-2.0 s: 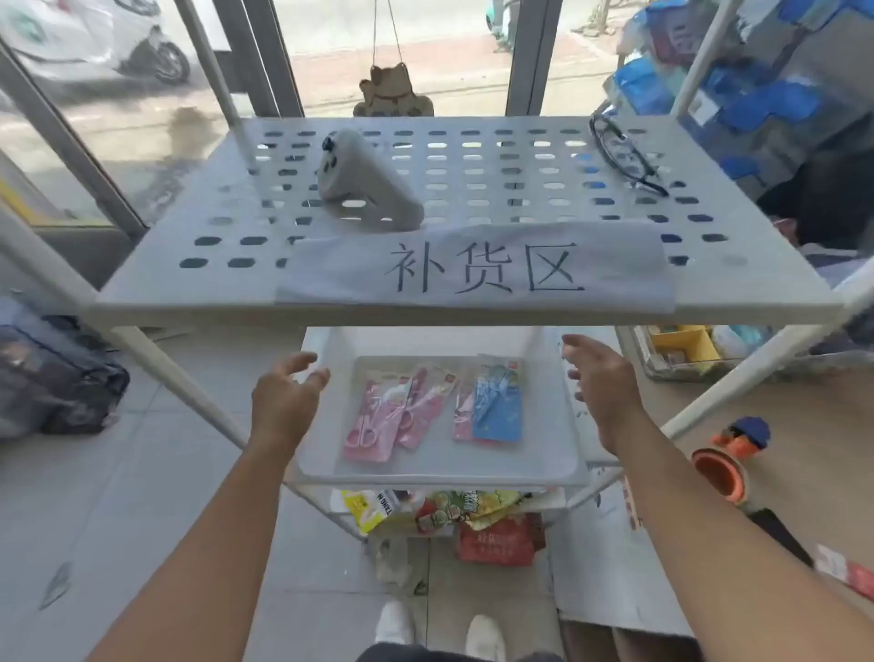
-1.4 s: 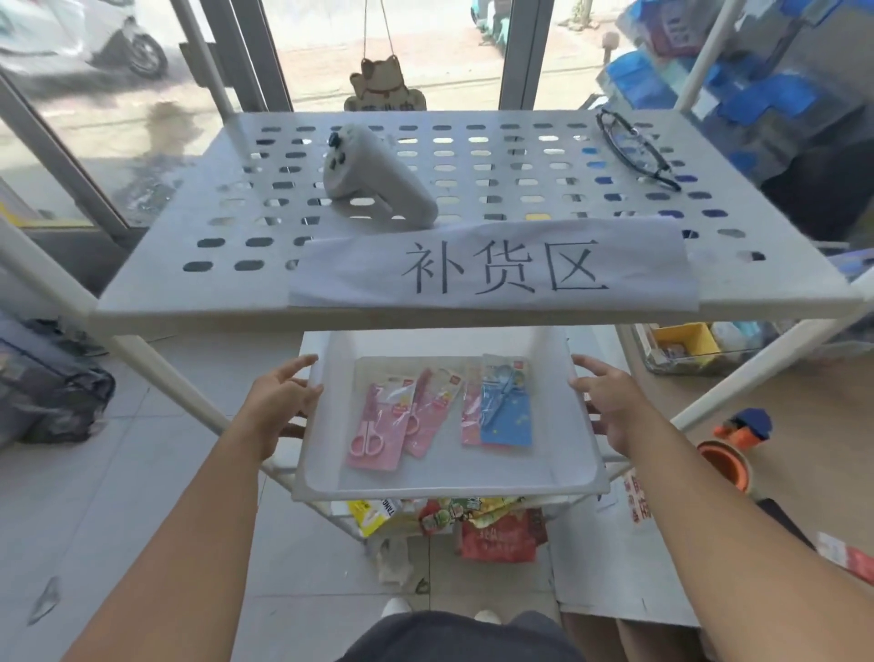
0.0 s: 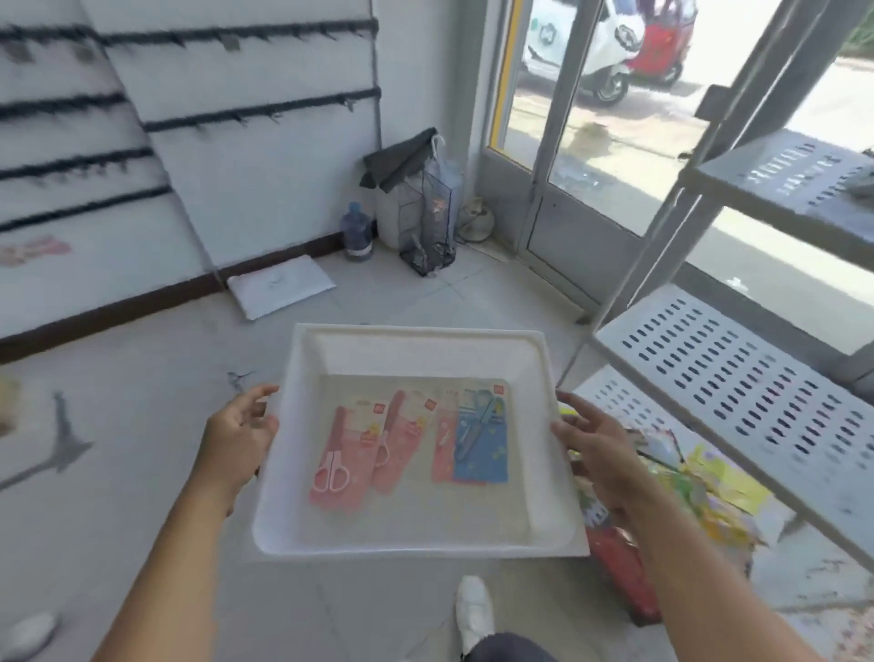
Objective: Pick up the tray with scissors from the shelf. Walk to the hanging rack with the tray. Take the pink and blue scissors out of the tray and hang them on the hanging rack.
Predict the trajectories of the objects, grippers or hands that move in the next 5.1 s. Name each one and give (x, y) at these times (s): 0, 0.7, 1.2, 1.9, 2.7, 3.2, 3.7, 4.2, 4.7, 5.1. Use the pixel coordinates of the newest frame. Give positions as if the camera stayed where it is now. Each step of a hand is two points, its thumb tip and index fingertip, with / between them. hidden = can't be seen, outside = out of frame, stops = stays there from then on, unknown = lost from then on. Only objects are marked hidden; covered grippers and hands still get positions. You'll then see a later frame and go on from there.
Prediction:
white plastic tray: (421, 444) (186, 389) outside outside outside outside outside outside outside outside
pink scissors pack with yellow star: (347, 455) (115, 440) outside outside outside outside outside outside outside outside
blue scissors pack: (481, 433) (234, 339) outside outside outside outside outside outside outside outside
pink scissors pack with yellow star: (402, 440) (172, 398) outside outside outside outside outside outside outside outside
pale pink scissors pack: (448, 434) (213, 366) outside outside outside outside outside outside outside outside
left hand: (272, 417)/(282, 386) outside outside outside outside outside outside outside outside outside
right hand: (553, 426)/(545, 398) (298, 306)/(283, 291) (76, 287)/(53, 276) outside outside outside outside outside outside outside

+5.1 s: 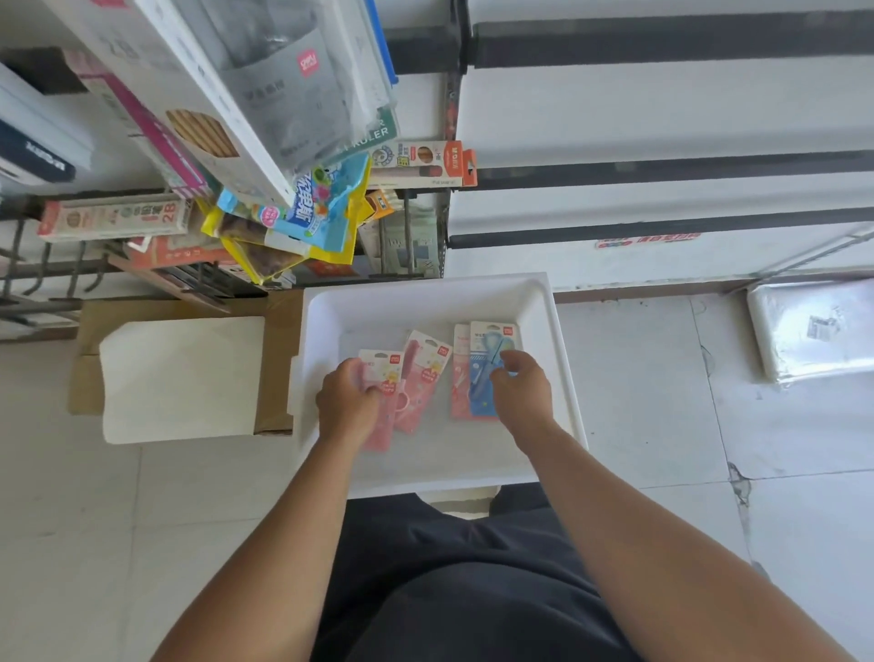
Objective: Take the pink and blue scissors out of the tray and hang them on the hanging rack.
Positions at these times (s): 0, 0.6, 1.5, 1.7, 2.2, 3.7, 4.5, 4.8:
pink scissors pack with yellow star: (377, 399) (404, 411) (397, 395) (380, 348) hidden hidden hidden hidden
blue scissors pack: (492, 369) (475, 360) (514, 335) (552, 278) hidden hidden hidden hidden
left hand: (378, 379)/(369, 364) (399, 392)/(363, 344) (396, 397)/(390, 380) (391, 357)/(383, 320) unknown
right hand: (504, 371)/(505, 348) (468, 394)/(500, 345) (517, 341)/(514, 340) (552, 297)/(542, 280) unknown

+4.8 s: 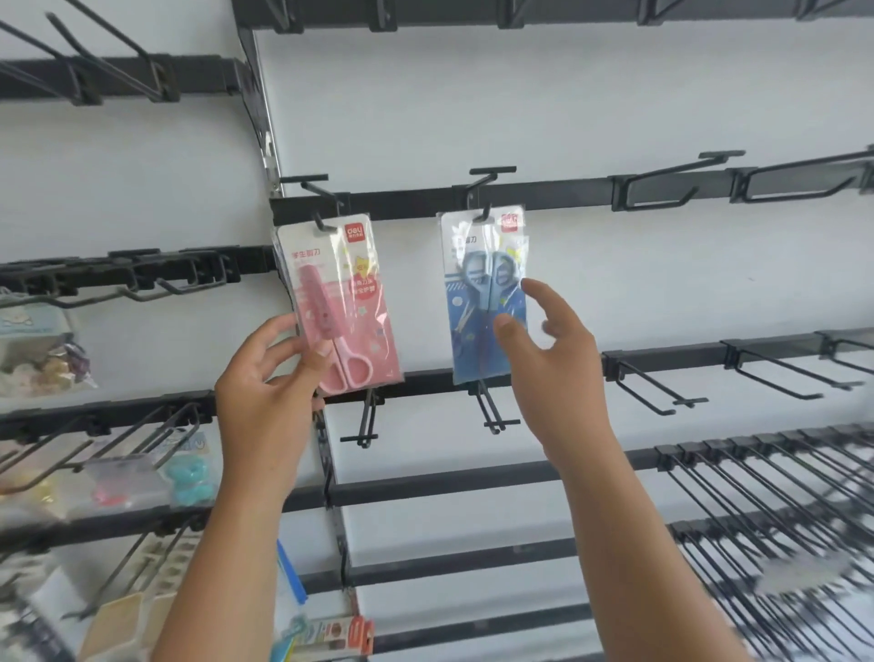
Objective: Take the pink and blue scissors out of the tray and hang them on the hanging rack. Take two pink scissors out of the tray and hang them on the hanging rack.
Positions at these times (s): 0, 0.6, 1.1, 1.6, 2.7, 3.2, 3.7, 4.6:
blue scissors pack: (485, 295) (496, 312) stops
left hand: (326, 338)/(299, 311) (247, 473)/(247, 448) outside/(228, 626) outside outside outside outside outside
right hand: (509, 311)/(522, 270) (355, 440)/(357, 406) (306, 630)/(297, 609) outside outside outside outside outside

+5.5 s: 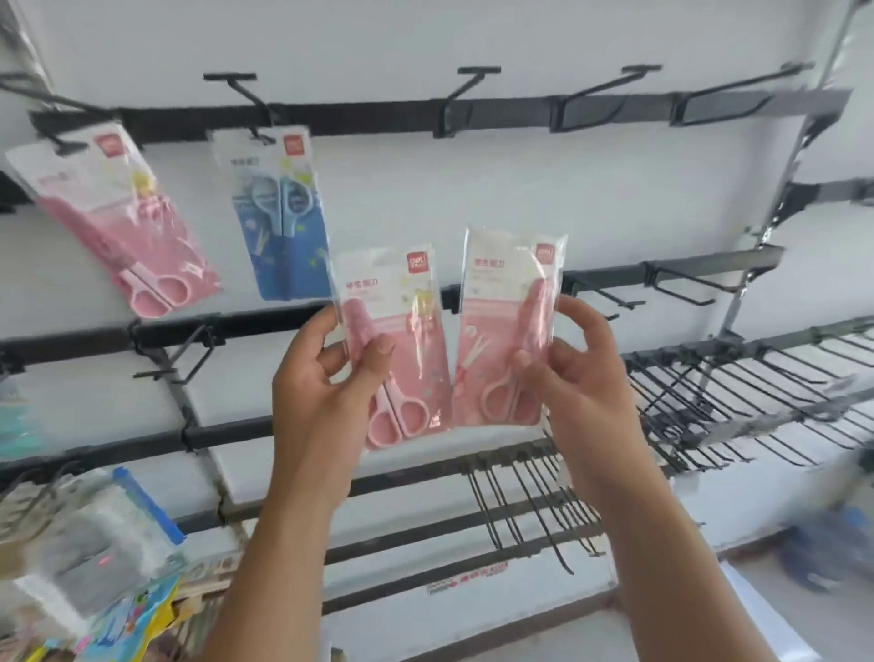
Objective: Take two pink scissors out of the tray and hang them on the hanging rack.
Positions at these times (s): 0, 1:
pink scissors pack with yellow star: (393, 344) (525, 174)
pale pink scissors pack: (507, 329) (584, 220)
left hand: (391, 339)/(366, 298) (472, 167)/(459, 149)
right hand: (518, 357)/(541, 301) (594, 240)/(605, 192)

